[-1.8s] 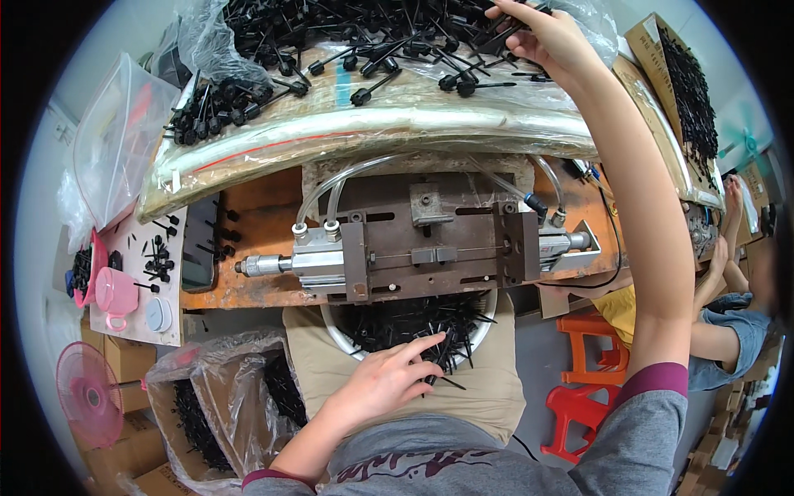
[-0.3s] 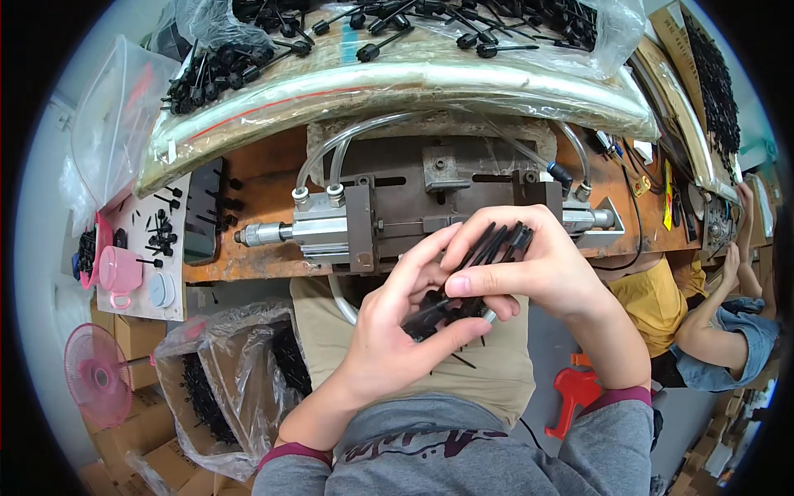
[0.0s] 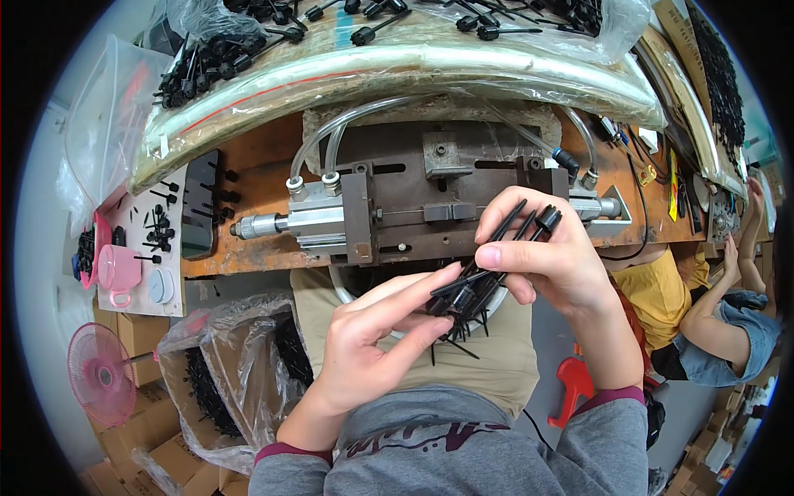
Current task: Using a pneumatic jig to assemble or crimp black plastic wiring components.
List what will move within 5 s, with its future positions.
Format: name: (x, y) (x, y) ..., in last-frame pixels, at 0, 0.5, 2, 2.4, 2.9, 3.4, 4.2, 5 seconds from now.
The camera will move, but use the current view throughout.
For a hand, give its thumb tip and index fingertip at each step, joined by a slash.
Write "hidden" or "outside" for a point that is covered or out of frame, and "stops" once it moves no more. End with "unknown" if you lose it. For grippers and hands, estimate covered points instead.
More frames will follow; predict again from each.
bunch of black plastic wands: (488, 267) (553, 259) (564, 270) (552, 257) (538, 272) (596, 240) (559, 267) hidden
black plastic wand: hidden hidden (449, 231) (451, 206) (451, 216) hidden hidden hidden
black plastic wand: hidden hidden hidden hidden hidden (462, 248) (449, 206) hidden
left hand: (446, 326)/(451, 264) (450, 288)/(453, 263) (452, 306)/(453, 280) (450, 275)/(453, 254) (483, 306)/(485, 261) (464, 316)/(462, 288) (452, 274)/(450, 252) (480, 328)/(497, 305)
right hand: (484, 247)/(480, 235) (552, 236)/(548, 222) (582, 258)/(572, 241) (576, 265)/(565, 245) (565, 267)/(548, 253) (621, 252)/(608, 216) (538, 271)/(546, 246) (504, 265)/(526, 235)

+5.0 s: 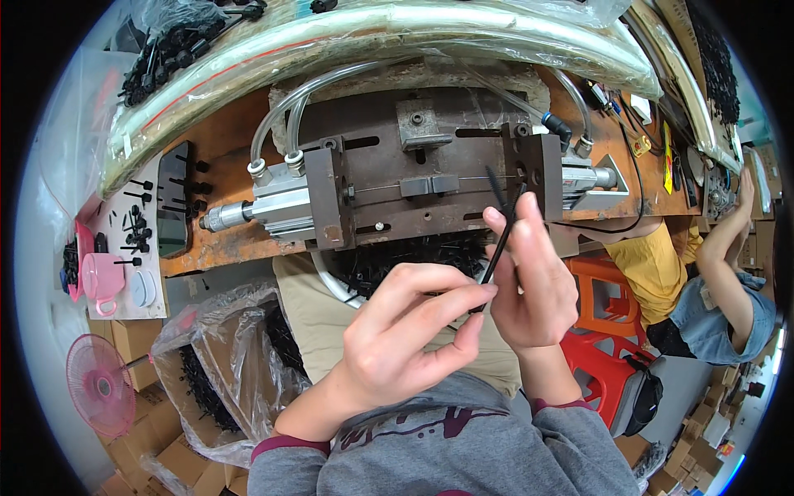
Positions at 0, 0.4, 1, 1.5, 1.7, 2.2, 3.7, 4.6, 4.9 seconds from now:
black plastic wand: (498, 252) (471, 253) (474, 278) (473, 281) (473, 280) (473, 281) (429, 183) hidden hidden
black plastic wand: (504, 208) (528, 213) (523, 188) (511, 202) (519, 201) (523, 209) (554, 237) (438, 225) (431, 188)
left hand: (467, 312)/(484, 289) (467, 324)/(468, 297) (456, 356)/(458, 326) (456, 356)/(455, 327) (448, 350)/(452, 324) (457, 351)/(456, 323) (435, 255)/(435, 232) (437, 287)/(444, 262) (435, 263)/(437, 242)
right hand: (491, 243)/(514, 210) (551, 223)/(525, 219) (531, 200)/(478, 216) (492, 226)/(458, 235) (493, 228)/(458, 239) (498, 230)/(461, 241) (538, 258)/(521, 246) (493, 267)/(485, 241) (482, 286)/(472, 274)

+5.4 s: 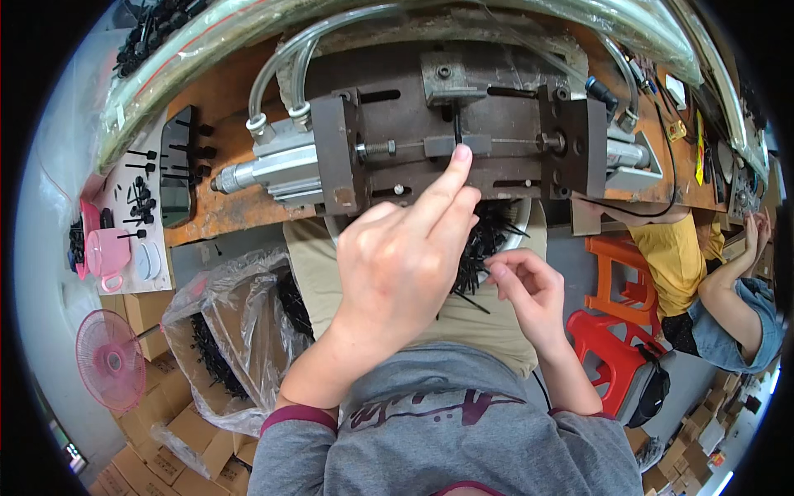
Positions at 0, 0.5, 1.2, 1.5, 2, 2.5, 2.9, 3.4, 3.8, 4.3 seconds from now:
left hand: (460, 224)/(461, 199) (348, 245)/(334, 236) (344, 232)/(323, 213) (343, 233)/(322, 215) (346, 241)/(323, 220) (345, 240)/(325, 222) (344, 239)/(323, 220) (345, 242)/(324, 218) (344, 243)/(324, 221) (367, 297)/(354, 267)
right hand: (494, 268)/(490, 264) (469, 280)/(466, 235) (415, 223)/(440, 173) (433, 250)/(454, 186) (429, 315)/(426, 306) (456, 304)/(446, 285) (519, 214)/(524, 183) outside outside (548, 171)/(545, 152)

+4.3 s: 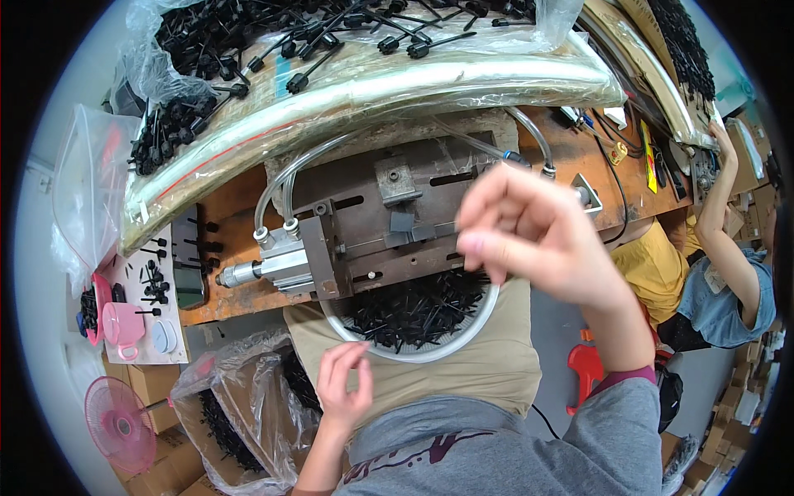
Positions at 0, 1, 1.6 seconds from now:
left hand: (363, 362)/(349, 336) (452, 385)/(454, 355) (451, 379)/(450, 352)
right hand: (466, 244)/(465, 230) (474, 278)/(457, 285) (469, 289)/(455, 291)

